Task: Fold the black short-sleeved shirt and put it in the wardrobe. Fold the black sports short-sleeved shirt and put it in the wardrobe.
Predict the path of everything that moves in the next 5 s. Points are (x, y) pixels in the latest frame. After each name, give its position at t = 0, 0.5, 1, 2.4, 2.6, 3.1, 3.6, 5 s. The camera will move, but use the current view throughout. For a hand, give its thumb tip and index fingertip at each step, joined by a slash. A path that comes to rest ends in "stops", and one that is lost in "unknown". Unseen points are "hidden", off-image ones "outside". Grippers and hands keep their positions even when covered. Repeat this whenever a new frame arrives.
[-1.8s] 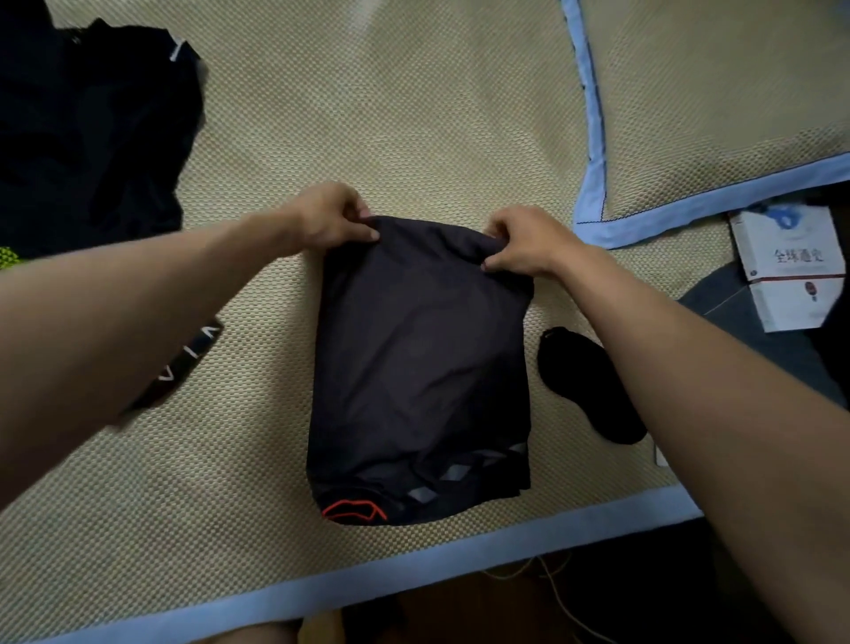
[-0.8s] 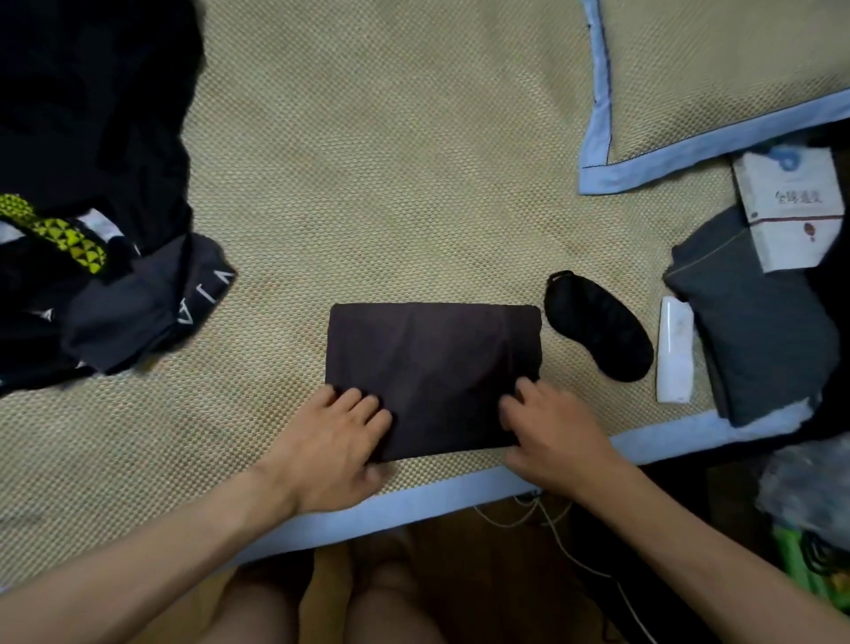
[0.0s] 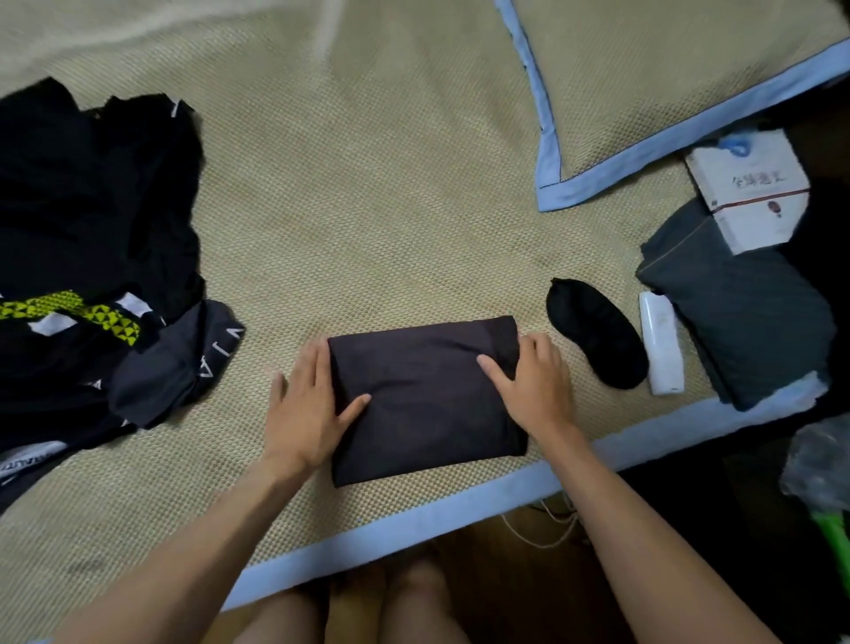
plain black short-sleeved shirt: (425, 398) (407, 458) hidden hidden hidden hidden hidden hidden
left hand: (368, 393)/(322, 345) (345, 428)/(350, 408) unknown
right hand: (483, 358)/(519, 347) (484, 454)/(506, 439) unknown

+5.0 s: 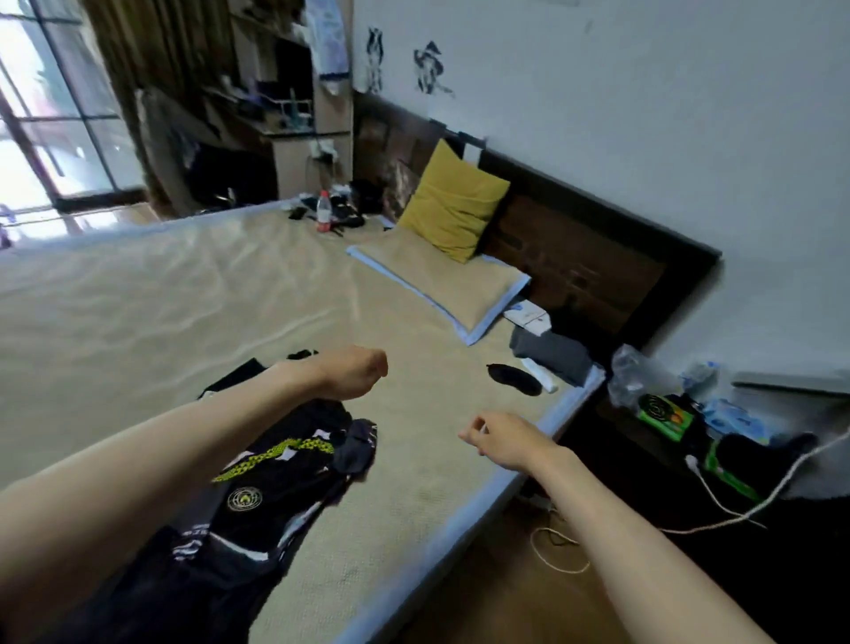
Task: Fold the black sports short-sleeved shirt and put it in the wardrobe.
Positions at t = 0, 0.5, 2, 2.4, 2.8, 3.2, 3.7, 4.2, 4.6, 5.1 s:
black sports jersey with yellow chevron: (276, 454) (276, 454) (225, 377) (228, 301) (254, 283) (322, 281) (392, 249) (448, 290) (448, 364) (403, 429)
left hand: (374, 368)/(381, 373) (225, 457)/(216, 467) (195, 252)/(184, 255) (184, 185)/(203, 198) (241, 157)/(240, 188) (285, 168)/(278, 174) (377, 103)/(348, 124) (492, 150)/(429, 195) (458, 257)/(417, 278) (341, 367)/(337, 379)
right hand: (458, 431)/(476, 443) (352, 433)/(369, 433) (187, 288)/(188, 286) (210, 160)/(222, 176) (267, 126)/(282, 152) (382, 127)/(400, 146) (465, 112)/(487, 125) (571, 184)/(555, 194) (550, 259)/(539, 261) (407, 342)/(414, 348)

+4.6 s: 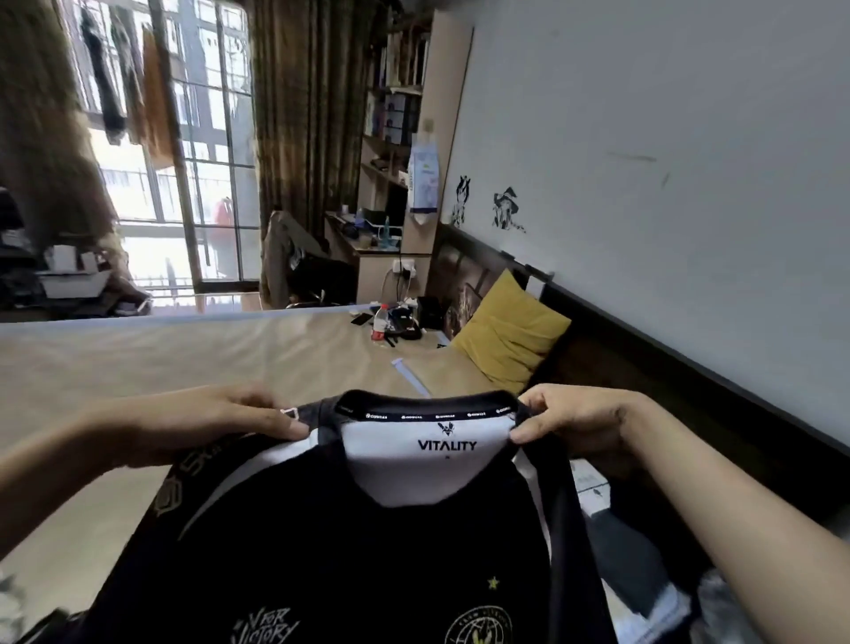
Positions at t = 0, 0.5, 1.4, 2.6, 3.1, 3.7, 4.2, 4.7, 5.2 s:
black sports jersey with yellow chevron: (365, 564) (358, 576) (321, 590) (321, 575) (326, 585) (324, 586) (322, 586) (313, 594) (304, 598)
left hand: (302, 445)/(286, 450) (301, 504)/(290, 519) (285, 490)/(279, 501) (284, 477)/(270, 483) (346, 472)/(335, 473) (342, 463)/(340, 469) (254, 503)/(250, 502) (230, 560)/(225, 561) (122, 568)/(119, 561)
right hand: (512, 450)/(499, 448) (392, 488)/(395, 500) (347, 465)/(351, 472) (367, 478)/(374, 481) (434, 492)/(445, 495) (464, 490)/(465, 499) (415, 487)/(421, 483) (239, 547)/(249, 552) (219, 550)/(248, 553)

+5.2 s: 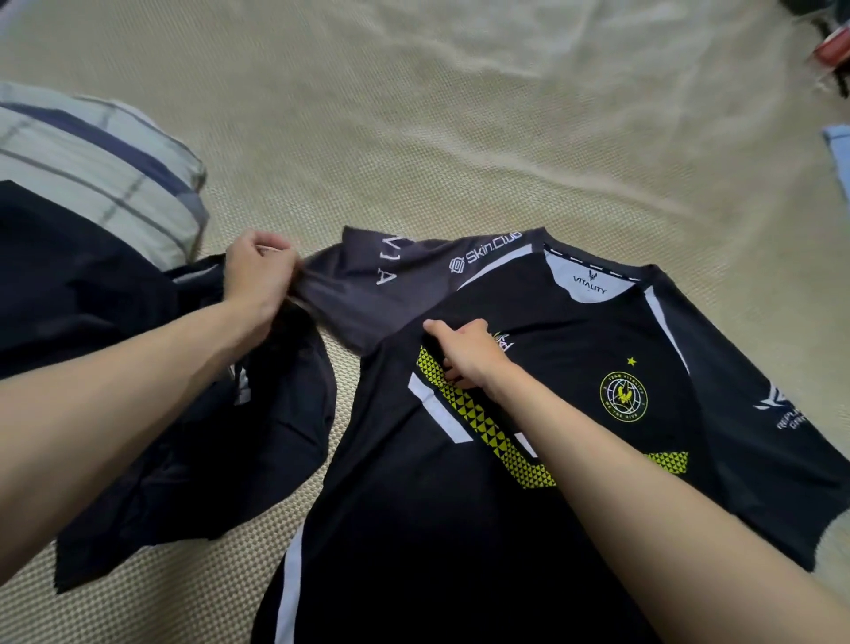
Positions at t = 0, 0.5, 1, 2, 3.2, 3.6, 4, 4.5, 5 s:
black sports jersey with yellow chevron: (511, 478) (503, 482) (510, 472) (525, 504) (510, 505) (515, 497) (641, 550) (604, 503) (640, 479)
left hand: (293, 258)/(290, 244) (350, 273)/(324, 275) (353, 235)/(337, 249) (365, 525)/(344, 500) (349, 303)/(316, 284) (384, 278)/(380, 276) (804, 436)/(782, 409) (604, 331)/(635, 305) (649, 283)/(646, 277)
right hand: (420, 315)/(454, 334) (390, 348)/(401, 342) (384, 342)/(400, 343) (641, 621)/(688, 643) (576, 519)/(594, 556) (526, 462)/(525, 478) (764, 440)/(698, 419) (723, 484)/(725, 480) outside

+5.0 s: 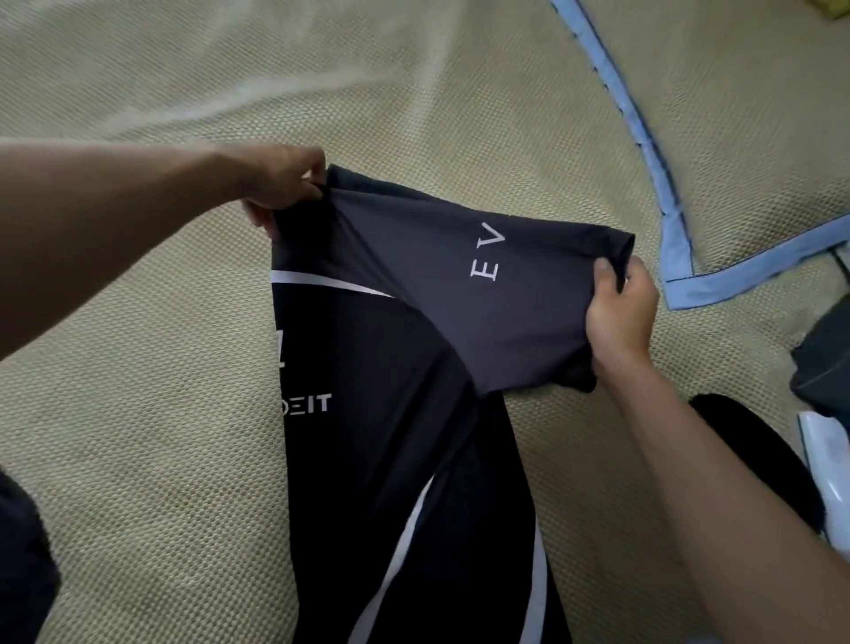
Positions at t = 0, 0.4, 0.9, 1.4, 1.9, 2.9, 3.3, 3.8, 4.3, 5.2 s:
black sports jersey with yellow chevron: (405, 398) (413, 388) (418, 390) (420, 423) (399, 499) (423, 465) (422, 465) (417, 464) (426, 426) (404, 420)
left hand: (317, 190)/(312, 185) (357, 159)/(352, 158) (374, 156)/(368, 122) (448, 497)/(415, 480) outside outside outside outside (486, 277)/(476, 231) (304, 228)/(272, 198)
right hand: (603, 261)/(596, 258) (608, 278)/(611, 276) (582, 290)/(614, 295) (575, 358)/(616, 340) (456, 546)/(445, 576) (540, 591)/(578, 612) (506, 592)/(531, 590) (512, 579)/(551, 589) (577, 312)/(553, 309) (395, 344)/(396, 279)

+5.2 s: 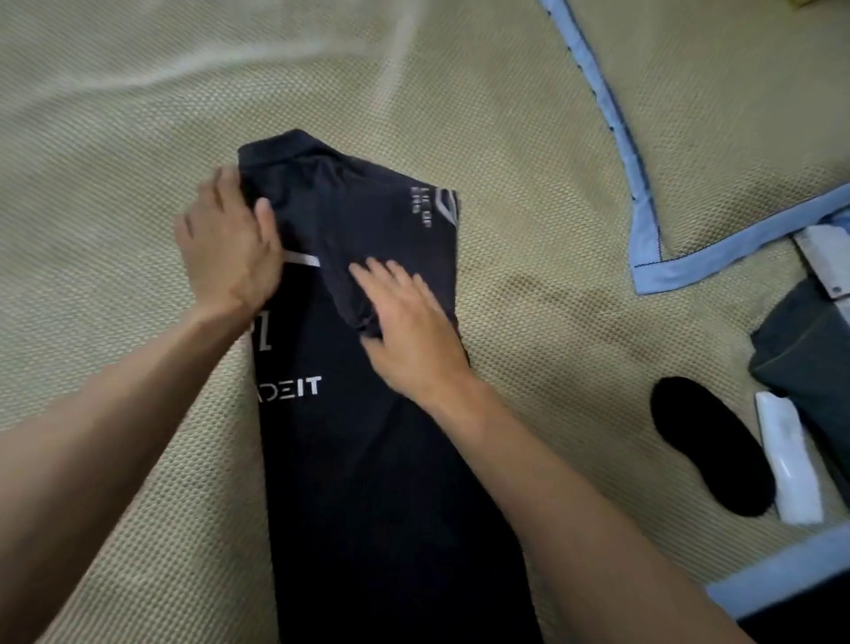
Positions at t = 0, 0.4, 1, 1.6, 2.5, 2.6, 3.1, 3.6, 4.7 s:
black sports jersey with yellow chevron: (372, 405) (375, 404) (349, 393) (385, 461) (385, 475) (384, 471) (369, 549) (399, 574) (396, 620)
left hand: (263, 203)/(227, 170) (283, 192)/(273, 203) (222, 248)/(198, 214) (288, 628)/(301, 609) (290, 355)/(279, 334) (280, 351)/(267, 328) (259, 500)/(262, 484) outside (320, 588)/(312, 548)
right hand: (361, 327)/(362, 260) (414, 240)/(417, 246) (436, 209)/(439, 178) (507, 499)/(486, 490) (442, 345)/(449, 324) (453, 340)/(459, 320) (487, 447)/(471, 425) outside/(499, 625) (439, 552)/(487, 536)

